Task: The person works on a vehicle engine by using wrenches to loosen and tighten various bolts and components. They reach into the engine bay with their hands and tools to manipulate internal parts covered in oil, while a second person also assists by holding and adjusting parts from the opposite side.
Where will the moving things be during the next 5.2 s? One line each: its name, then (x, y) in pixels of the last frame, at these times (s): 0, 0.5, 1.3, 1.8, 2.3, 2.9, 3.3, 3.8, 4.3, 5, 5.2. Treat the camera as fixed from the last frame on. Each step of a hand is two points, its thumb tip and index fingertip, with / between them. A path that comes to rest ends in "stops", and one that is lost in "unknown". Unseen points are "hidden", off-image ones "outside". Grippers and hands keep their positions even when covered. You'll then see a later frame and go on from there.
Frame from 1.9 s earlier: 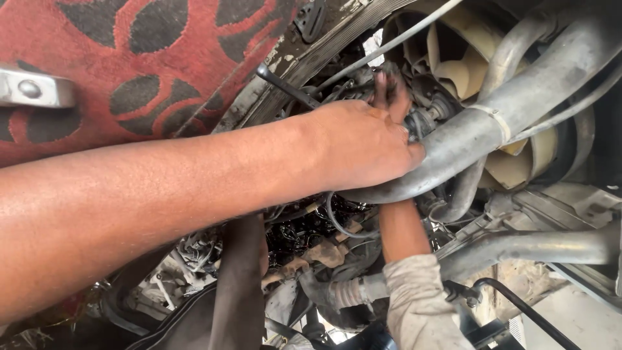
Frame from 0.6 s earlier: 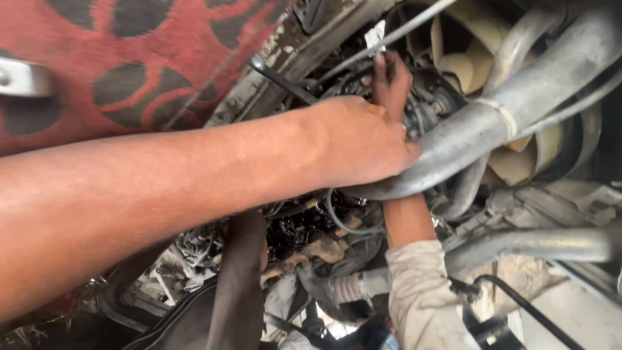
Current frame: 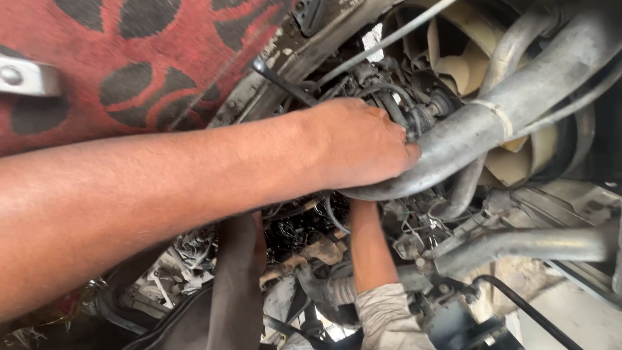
large offset ring wrench: (301, 95) (293, 101) (299, 104) (303, 103) (307, 108) (312, 110) (308, 106) (309, 113) (309, 105) (306, 107) (305, 109)
slim steel wrench: (361, 90) (365, 99) (358, 91) (359, 94) (360, 96) (372, 99) (376, 97) (381, 95) (369, 89) (351, 81) (384, 89)
left hand: (373, 170)/(390, 151) (371, 167)/(385, 154) (375, 167)/(386, 157) (372, 178)/(391, 157) (373, 178)/(394, 161) (378, 174)/(391, 163) (378, 182)/(394, 163) (377, 179)/(387, 170) (373, 187)/(394, 165) (369, 183)/(387, 166) (373, 179)/(386, 166)
right hand: (366, 100)/(368, 92) (396, 99)/(399, 95) (382, 75)/(377, 76) (369, 126)/(372, 118) (373, 86)/(372, 85) (390, 90)/(384, 89) (371, 104)/(369, 103) (408, 80)/(403, 83) (368, 128)/(364, 129) (373, 58)/(370, 59) (407, 75)/(404, 75)

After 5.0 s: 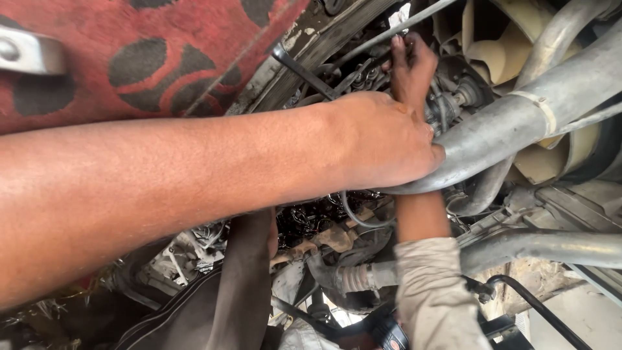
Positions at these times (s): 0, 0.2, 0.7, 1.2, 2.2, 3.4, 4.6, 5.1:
slim steel wrench: (371, 64) (407, 74) hidden hidden hidden hidden hidden hidden
right hand: (397, 39)/(393, 41) (433, 60)/(429, 59) (362, 127)/(375, 109) (381, 107)/(389, 93) (415, 99)/(421, 90) (387, 113)/(391, 99) (402, 96)/(409, 81) (353, 133)/(367, 111)

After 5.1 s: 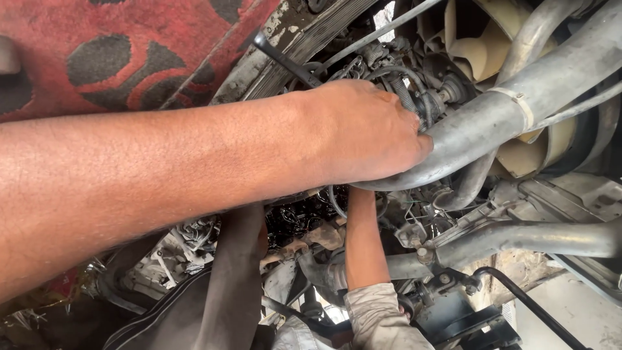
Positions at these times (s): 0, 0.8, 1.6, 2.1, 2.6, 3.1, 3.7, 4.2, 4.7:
large offset ring wrench: (305, 76) (308, 77) (317, 79) (308, 82) (308, 85) (304, 90) stops
left hand: (366, 171)/(404, 143) (371, 168)/(408, 144) (383, 160)/(402, 146) (382, 170)/(402, 148) (384, 168)/(402, 149) (388, 169)/(400, 157) (382, 168)/(400, 152) (388, 169)/(399, 153) (382, 162)/(394, 152)
right hand: (345, 129)/(358, 106) (344, 128)/(359, 110) (395, 45)/(394, 48) (364, 128)/(381, 105) (400, 81)/(402, 73) (399, 44)/(397, 46) (383, 114)/(381, 108) (388, 37)/(392, 34) (397, 51)/(392, 53)

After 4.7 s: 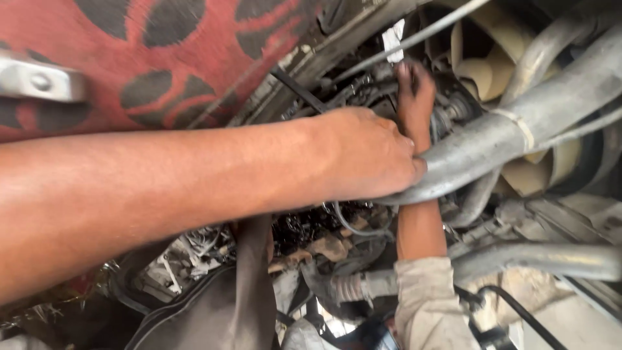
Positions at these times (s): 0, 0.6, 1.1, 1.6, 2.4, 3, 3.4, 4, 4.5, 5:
large offset ring wrench: (314, 101) (314, 97) (317, 100) (317, 97) (436, 122) (365, 286) (321, 283) (316, 265) (313, 261) (312, 257)
left hand: (386, 176)/(397, 167) (378, 179)/(393, 166) (378, 190)/(397, 169) (384, 175)/(396, 164) (430, 133)/(447, 117) (424, 268)/(429, 240) (363, 100)/(364, 81) (348, 78)/(353, 62) (352, 81)/(358, 57) (347, 73)/(357, 52)
right hand: (404, 69)/(398, 71) (401, 108)/(397, 106) (368, 132)/(366, 127) (408, 56)/(401, 59) (475, 138)/(466, 137) (343, 279)/(348, 279) (312, 289)/(313, 283) (306, 273)/(307, 274) (306, 268)/(307, 269) (307, 263)/(307, 263)

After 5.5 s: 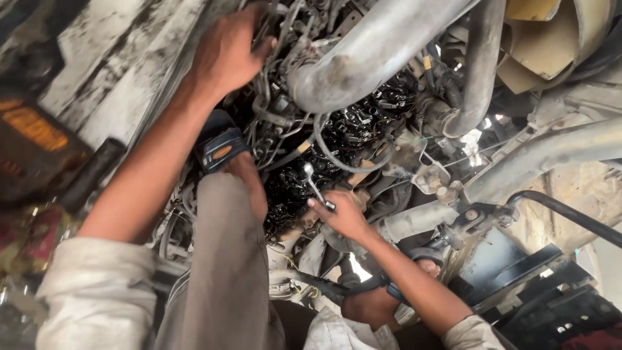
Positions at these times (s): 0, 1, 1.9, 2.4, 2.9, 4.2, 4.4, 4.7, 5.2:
large offset ring wrench: (319, 194) (432, 163) (437, 206) (441, 246) (429, 329) outside outside outside outside
slim steel wrench: hidden (384, 200) (381, 196) (401, 144) hidden hidden hidden (420, 52) (420, 35)
left hand: (274, 42)/(265, 14) (381, 261)/(383, 226) (485, 185)/(455, 174) (513, 266)/(502, 218) (506, 331)/(503, 318) outside outside outside outside/(505, 328)
right hand: (310, 204)/(321, 211) (448, 148)/(416, 145) (383, 141)/(378, 156) (438, 110)/(427, 106) (318, 133)/(320, 127) (363, 102)/(358, 95) (399, 52)/(385, 49) (429, 36)/(402, 44) (433, 16)/(403, 21)

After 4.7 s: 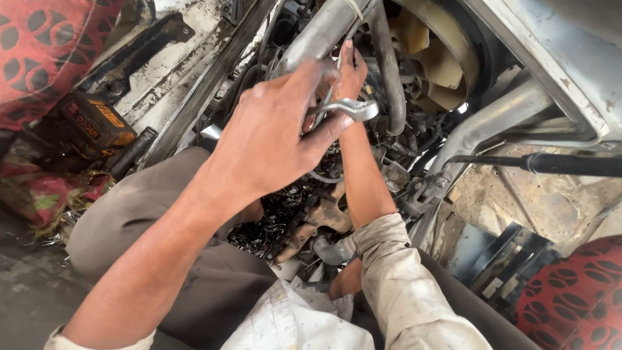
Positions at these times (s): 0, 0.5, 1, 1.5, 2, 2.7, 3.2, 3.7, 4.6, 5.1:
large offset ring wrench: (290, 119) (286, 120) (288, 123) (330, 170) (288, 137) (307, 159) (320, 151) (318, 135) (306, 148) (307, 144)
slim steel wrench: (350, 53) (350, 46) (353, 33) outside (396, 42) (402, 141) hidden hidden hidden (352, 189)
left hand: (345, 118)/(331, 74) (339, 123)/(326, 86) (346, 130)/(327, 112) (376, 188)/(369, 164) (349, 138)/(331, 116) (375, 166)/(356, 130) (388, 163)/(369, 132) (387, 154)/(370, 122) (376, 161)/(355, 132) (364, 149)/(352, 116)
right hand: (350, 40)/(338, 52) (351, 30)/(339, 42) outside outside (334, 68)/(332, 70) (392, 139)/(405, 139) (408, 98)/(423, 97) (413, 103)/(416, 104) (419, 111)/(436, 99) (335, 182)/(336, 183)

